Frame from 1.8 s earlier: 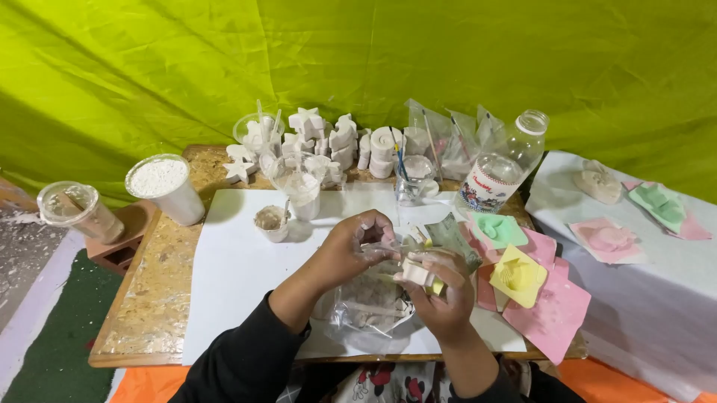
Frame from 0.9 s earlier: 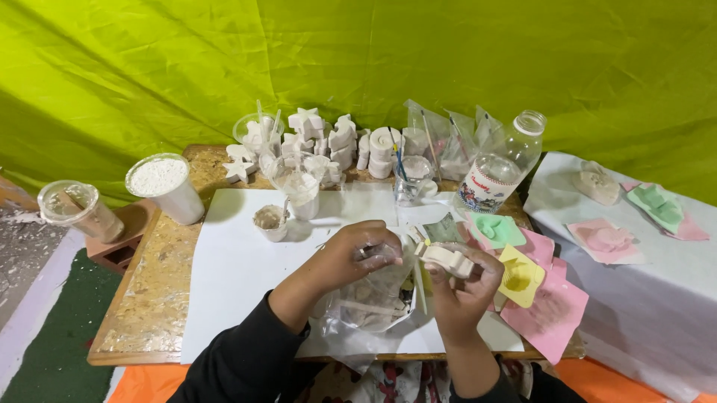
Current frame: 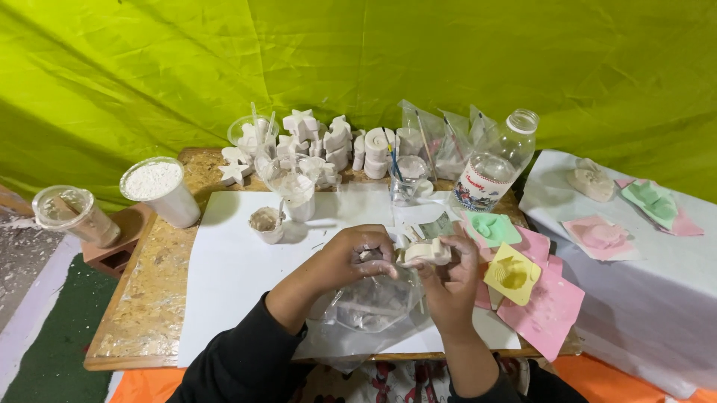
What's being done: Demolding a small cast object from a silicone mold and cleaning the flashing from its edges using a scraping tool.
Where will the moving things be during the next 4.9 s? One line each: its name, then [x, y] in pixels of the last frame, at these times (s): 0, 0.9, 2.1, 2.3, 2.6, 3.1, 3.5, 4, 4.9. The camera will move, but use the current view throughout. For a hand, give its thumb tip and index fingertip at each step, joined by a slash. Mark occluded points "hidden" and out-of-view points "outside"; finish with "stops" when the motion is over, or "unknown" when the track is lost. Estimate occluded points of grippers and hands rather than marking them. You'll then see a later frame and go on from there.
small white plaster figure: [426, 254] [392, 278] [407, 277] [397, 289] [390, 291] [393, 291] [386, 295] [379, 302] [399, 263]
clear plastic bag: [361, 309] [356, 315] [369, 305] [354, 309] [352, 311] [351, 312] [351, 315] [365, 306] [404, 238]
left hand: [396, 270]/[391, 265] [398, 257]/[384, 257] [385, 251]/[381, 255] [392, 255]/[388, 259] [389, 267]/[389, 271] [390, 263]/[393, 267] [396, 265]/[400, 269] [385, 256]/[387, 261] [364, 223]/[385, 200]
right hand: [419, 265]/[443, 242] [393, 280]/[404, 255] [416, 275]/[418, 251] [408, 285]/[411, 263] [391, 287]/[388, 270] [402, 289]/[404, 272] [402, 292]/[394, 282] [400, 291]/[395, 282] [430, 217]/[433, 216]

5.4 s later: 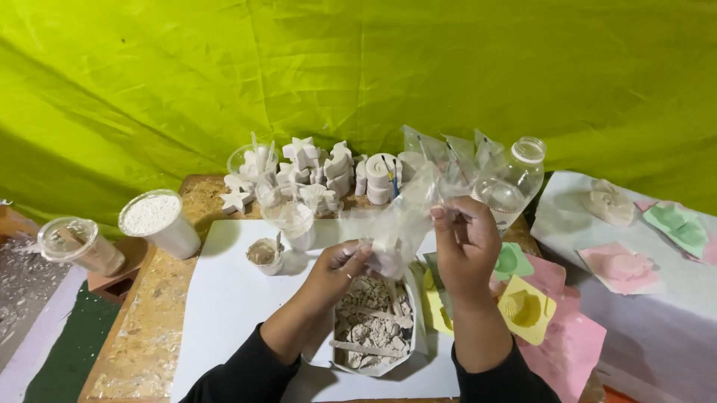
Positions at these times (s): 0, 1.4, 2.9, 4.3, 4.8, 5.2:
small white plaster figure: [384, 256] [334, 241] [338, 239] stops
clear plastic bag: [403, 224] [372, 214] [374, 215] [373, 219] stops
left hand: [366, 249]/[377, 252] [307, 216]/[314, 218] [306, 221]/[316, 227] [319, 220]/[328, 225] stops
right hand: [436, 210]/[446, 207] [388, 215]/[409, 190] [412, 220]/[424, 200] [415, 222]/[423, 218] [417, 224]/[424, 224] [420, 220]/[426, 199]

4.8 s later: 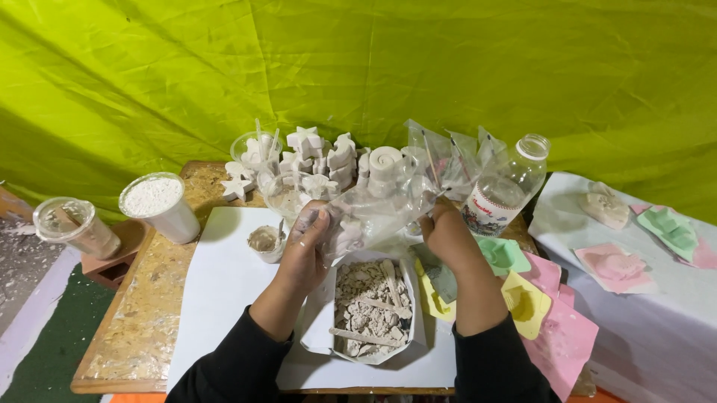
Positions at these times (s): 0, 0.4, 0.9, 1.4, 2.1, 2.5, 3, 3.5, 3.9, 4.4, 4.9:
small white plaster figure: [347, 234] [347, 234] [349, 234] [347, 235] [349, 238] [349, 236] [362, 249] [358, 244] [352, 240] [357, 248] [361, 254]
clear plastic bag: [379, 214] [377, 214] [379, 215] [378, 216] [384, 215] [381, 218] [390, 234] [389, 227] [386, 220] [384, 232] [378, 236]
thin blue paintbrush: hidden [437, 187] [442, 184] [451, 184] [506, 184] [500, 185] [446, 204] [508, 191] [488, 197] [449, 206] [405, 214]
left hand: [322, 211]/[330, 216] [323, 210]/[333, 215] [321, 209]/[332, 213] [322, 210]/[334, 215] [327, 207]/[338, 213] [321, 208]/[333, 211] [361, 223]/[367, 224] [339, 223]/[348, 227] [335, 213]/[344, 217] [347, 225]/[359, 223] [353, 223]/[361, 222]
right hand: [420, 219]/[426, 220] [424, 216]/[429, 195] [433, 206]/[431, 197] [437, 197]/[438, 195] [486, 182]/[485, 176] [485, 186]/[483, 181] [410, 218]/[420, 203] [502, 189]/[494, 189] [467, 197]/[456, 200] [434, 209]/[428, 206] [403, 220]/[401, 209]

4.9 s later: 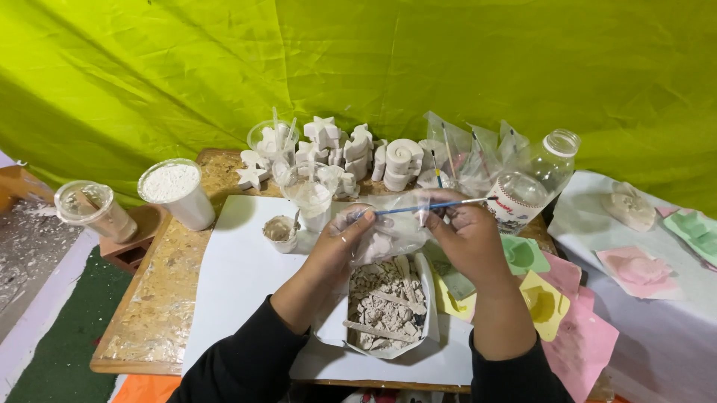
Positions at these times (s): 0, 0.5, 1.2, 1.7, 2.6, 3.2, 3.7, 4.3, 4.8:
small white plaster figure: [376, 246] [381, 249] [389, 252] [397, 238] [405, 246] hidden hidden hidden hidden
clear plastic bag: [395, 228] [396, 231] [410, 219] [405, 229] [414, 226] [412, 226] [408, 234] [399, 241] [371, 211]
thin blue paintbrush: [426, 207] [419, 206] [445, 194] [421, 198] [423, 201] [424, 219] [426, 227] [430, 226] [386, 210]
left hand: [370, 215]/[377, 214] [378, 215]/[387, 217] [380, 218]/[391, 218] [395, 236]/[397, 218] [396, 231]/[390, 220] [396, 234]/[394, 227] [394, 241]/[397, 242] [378, 227]/[382, 229] [350, 204]/[356, 211]
right hand: [423, 213]/[421, 202] [417, 215]/[427, 201] [443, 203]/[497, 175] [425, 206]/[426, 203] [457, 201]/[457, 201] [454, 205]/[456, 206] [452, 224]/[448, 213] [457, 211]/[441, 209] [403, 168]/[401, 142]

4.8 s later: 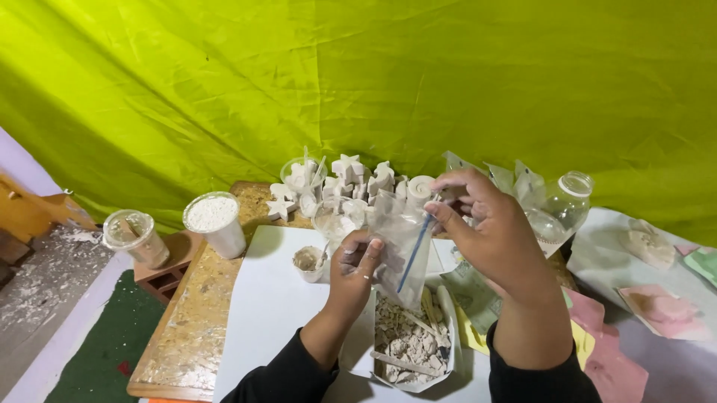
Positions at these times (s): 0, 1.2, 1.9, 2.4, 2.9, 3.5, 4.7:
clear plastic bag: [400, 246] [405, 252] [404, 237] [411, 253] [415, 257] [415, 256] [409, 256]
thin blue paintbrush: [417, 246] [426, 278] [409, 252] hidden hidden hidden hidden
left hand: [378, 239]/[383, 245] [390, 242]/[398, 245] [379, 241]/[381, 227] [395, 242]/[393, 238] [395, 246]/[397, 243] [394, 253]/[393, 244] [384, 248]/[387, 247]
right hand: [432, 209]/[430, 186] [427, 251]/[410, 231] [437, 207]/[430, 200] [439, 239]/[433, 237] [442, 259]/[439, 250] [443, 247]/[440, 242] [440, 252]/[441, 246]

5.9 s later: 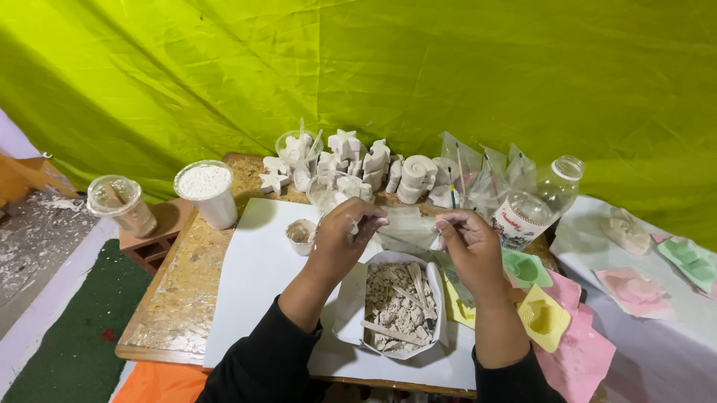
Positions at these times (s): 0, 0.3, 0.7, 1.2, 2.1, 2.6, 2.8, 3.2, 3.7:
left hand: [383, 216]/[384, 213] [391, 227]/[395, 216] [385, 217]/[391, 212] [394, 231]/[392, 219] [387, 228]/[390, 221] [393, 232]/[398, 223] [393, 229]/[397, 225] [392, 227]/[387, 234] [385, 217]/[374, 232]
right hand: [443, 223]/[439, 219] [445, 222]/[447, 214] [428, 232]/[425, 216] [435, 223]/[430, 215] [441, 218]/[435, 217] [426, 225]/[422, 220] [421, 232]/[421, 222] [432, 221]/[429, 226] [422, 233]/[420, 222]

